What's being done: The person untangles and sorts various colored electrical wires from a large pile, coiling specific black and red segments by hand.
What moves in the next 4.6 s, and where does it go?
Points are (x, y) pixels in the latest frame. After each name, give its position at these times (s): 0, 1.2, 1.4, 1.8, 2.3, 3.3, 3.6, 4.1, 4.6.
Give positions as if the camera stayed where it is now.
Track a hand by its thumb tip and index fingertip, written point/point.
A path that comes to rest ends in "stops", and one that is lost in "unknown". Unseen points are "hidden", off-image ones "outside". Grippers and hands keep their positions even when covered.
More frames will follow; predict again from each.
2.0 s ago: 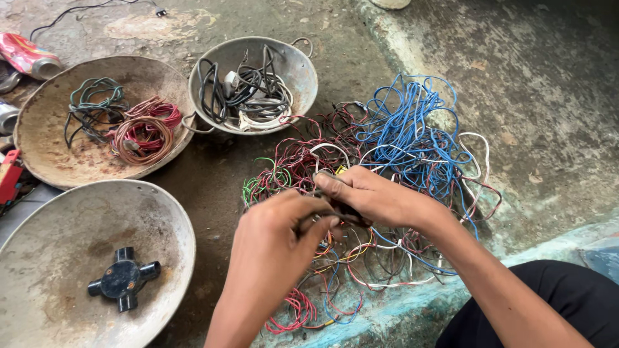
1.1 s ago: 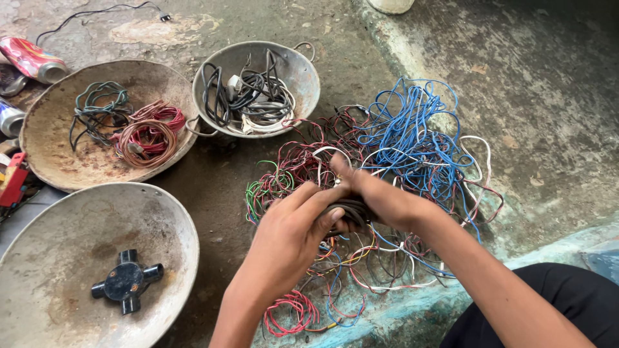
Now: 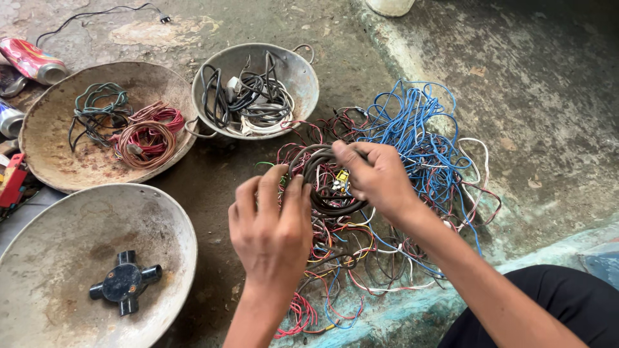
thick dark gray cable coil: (331, 180) (349, 195) (350, 183) (348, 161) (351, 149) (354, 152) (343, 174) (333, 205) (331, 214)
left hand: (304, 189)/(295, 178) (308, 192)/(302, 182) (289, 184)/(275, 172) (351, 218)/(342, 212) (353, 219)/(346, 229) (347, 231)/(339, 224) (335, 227)/(329, 217) (328, 229)/(320, 218) (326, 228)/(312, 226)
right hand: (340, 148)/(335, 168) (345, 145)/(377, 175) (357, 133)/(382, 166) (385, 121)/(371, 146) (365, 136)/(356, 133) (345, 172)/(338, 140) (351, 152)/(326, 156) (336, 184)/(312, 205) (331, 212)/(336, 227)

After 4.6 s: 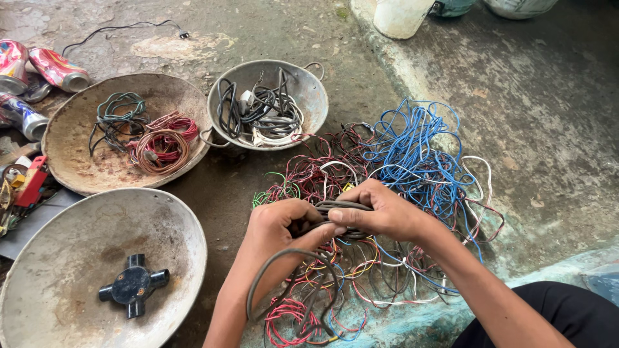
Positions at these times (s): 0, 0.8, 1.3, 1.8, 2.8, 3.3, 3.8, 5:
thick dark gray cable coil: (339, 218) (362, 200) (368, 204) (368, 185) (291, 196) (241, 187) (287, 195) (317, 223)
left hand: (333, 231)/(320, 229) (331, 231)/(321, 224) (319, 222)/(315, 218) (331, 204)/(341, 185) (297, 191)/(294, 195) (200, 183)/(220, 209) (261, 184)/(269, 212) (318, 205)/(320, 198)
right hand: (338, 217)/(342, 232) (387, 174)/(397, 201) (396, 169)/(411, 196) (400, 142)/(398, 175) (353, 171)/(353, 186) (464, 139)/(448, 143) (376, 167)/(396, 127) (349, 174)/(367, 191)

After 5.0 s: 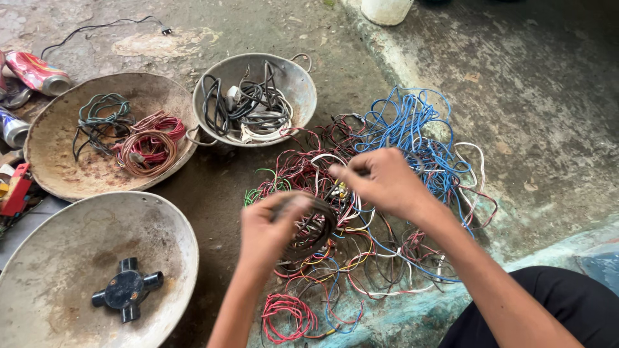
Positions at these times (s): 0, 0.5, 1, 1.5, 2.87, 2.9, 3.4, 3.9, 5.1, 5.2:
thick dark gray cable coil: (305, 222) (269, 204) (311, 240) (316, 249) (321, 254) (323, 254) (307, 227) (346, 222) (338, 192) (332, 192)
left hand: (305, 203)/(307, 196) (250, 178)/(260, 173) (327, 220)/(330, 212) (344, 239)/(332, 224) (340, 248)/(335, 237) (340, 246)/(335, 236) (294, 203)/(297, 201) (293, 197)/(266, 168) (328, 204)/(310, 189) (319, 204)/(307, 190)
right hand: (335, 170)/(354, 187) (325, 197)/(371, 194) (327, 185)/(324, 186) (332, 170)/(325, 173) (346, 168)/(362, 148) (346, 161)/(362, 137) (307, 235)/(317, 200) (320, 182)/(326, 198) (369, 148)/(356, 187) (359, 147)/(344, 180)

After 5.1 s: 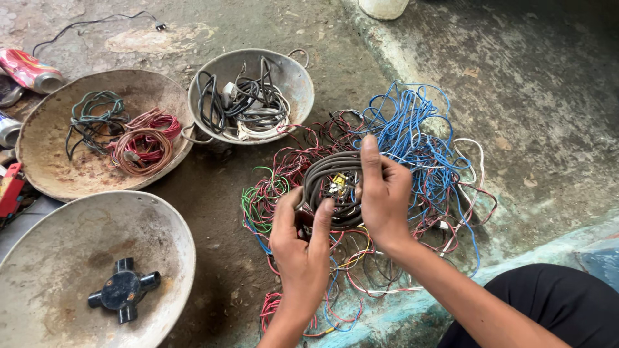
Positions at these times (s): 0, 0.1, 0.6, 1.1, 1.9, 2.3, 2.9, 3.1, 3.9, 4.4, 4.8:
thick dark gray cable coil: (339, 189) (333, 190) (344, 223) (354, 208) (349, 200) (345, 219) (358, 190) (362, 186) (342, 185) (287, 170) (292, 168)
left hand: (328, 202)/(311, 186) (320, 201)/(307, 187) (330, 216)/(329, 199) (319, 203)/(321, 195) (335, 216)/(319, 186) (337, 214)/(332, 190) (323, 203)/(322, 191) (334, 211)/(329, 207) (322, 212)/(334, 193) (269, 188)/(280, 174) (255, 183)/(269, 169)
right hand: (370, 145)/(357, 184) (360, 144)/(345, 178) (314, 184)/(341, 199) (338, 158)/(356, 183) (364, 140)/(357, 183) (322, 170)/(348, 197) (375, 127)/(375, 173) (384, 123)/(378, 166) (360, 135)/(337, 153) (344, 213)/(331, 203) (344, 205)/(349, 192)

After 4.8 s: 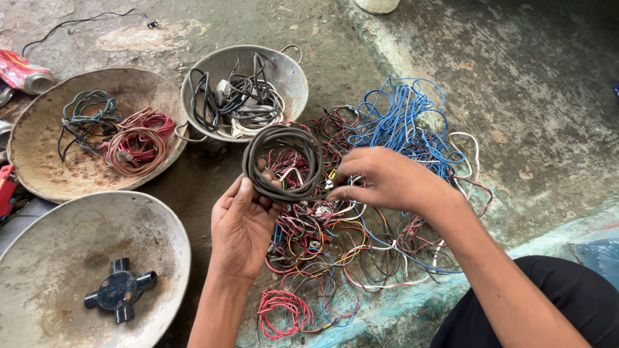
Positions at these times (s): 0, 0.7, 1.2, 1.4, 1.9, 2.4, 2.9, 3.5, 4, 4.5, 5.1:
thick dark gray cable coil: (283, 164) (312, 202) (335, 257) (330, 244) (323, 228) (308, 205) (318, 194) (333, 242) (340, 235) (342, 225) (336, 215)
left hand: (246, 180)/(260, 166) (263, 205)/(290, 192) (294, 240)/(321, 234) (286, 231)/(313, 225) (278, 218)/(304, 207) (271, 204)/(289, 190) (275, 200)/(293, 184) (295, 214)/(308, 216) (302, 218)/(294, 229) (312, 212)/(310, 205) (314, 209)/(304, 203)
right hand: (336, 200)/(341, 186) (348, 187)/(330, 163) (348, 229)/(333, 223) (342, 222)/(338, 238) (347, 188)/(334, 200) (342, 167)/(346, 188) (314, 181)/(323, 191) (305, 192)/(330, 234) (308, 199)/(337, 217) (315, 171)/(335, 202) (310, 177)/(324, 188)

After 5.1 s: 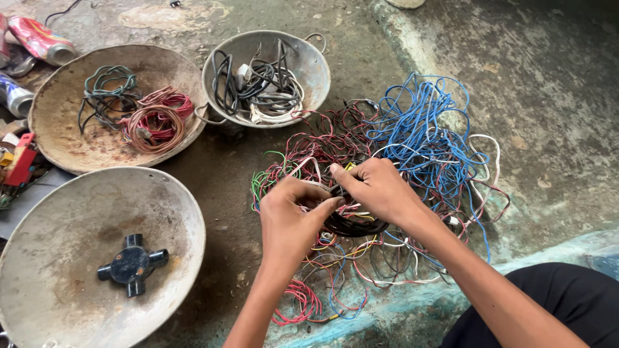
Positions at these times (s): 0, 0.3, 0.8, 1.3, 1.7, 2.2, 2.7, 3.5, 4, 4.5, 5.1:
thick dark gray cable coil: (354, 211) (350, 217) (349, 212) (290, 148) (251, 99) stops
tangled blue wire: (422, 131) (422, 131) (422, 131) (422, 131) (422, 131) (422, 131) (424, 134) (412, 136) (412, 132) (404, 128) (415, 121)
thin red and black wire: (447, 217) (447, 217) (447, 217) (447, 217) (447, 217) (447, 217) (447, 217) (447, 217) (429, 209) (420, 187) (332, 176)
left hand: (335, 203)/(325, 196) (331, 203)/(328, 189) (339, 201)/(321, 170) (265, 139)/(271, 145) (276, 155)/(256, 152) (337, 244)/(329, 243) (364, 237)/(357, 219) (317, 200)/(317, 212) (316, 202)/(316, 212) (298, 188)/(303, 199) (407, 253)/(375, 243)
right hand: (333, 171)/(345, 184) (331, 168)/(360, 193) (340, 164)/(365, 195) (364, 145)/(354, 161) (359, 167)/(360, 169) (406, 246)/(404, 234) (361, 226)/(373, 234) (370, 264)/(379, 243) (415, 240)/(418, 231) (424, 150)/(435, 172) (377, 147)/(340, 118)

